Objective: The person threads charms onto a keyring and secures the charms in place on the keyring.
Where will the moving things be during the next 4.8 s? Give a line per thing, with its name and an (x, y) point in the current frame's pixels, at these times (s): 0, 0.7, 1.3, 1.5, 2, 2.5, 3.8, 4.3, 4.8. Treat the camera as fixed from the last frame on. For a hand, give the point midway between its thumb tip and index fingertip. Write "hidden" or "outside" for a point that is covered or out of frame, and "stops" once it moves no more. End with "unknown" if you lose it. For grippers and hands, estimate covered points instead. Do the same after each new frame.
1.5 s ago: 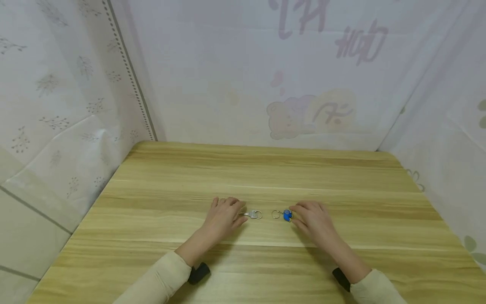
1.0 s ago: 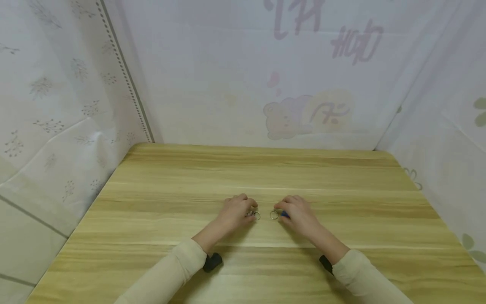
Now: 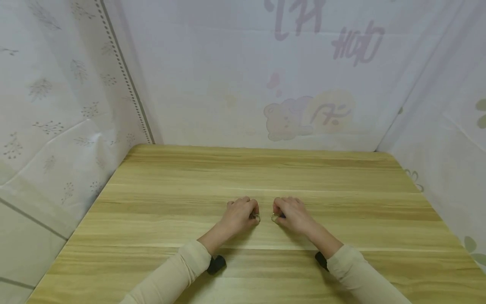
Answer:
silver key on a ring: (256, 217) (257, 219) (269, 223) stops
blue charm with ring: (281, 217) (287, 226) (273, 227) stops
left hand: (251, 221) (252, 220) (261, 216) (262, 216) stops

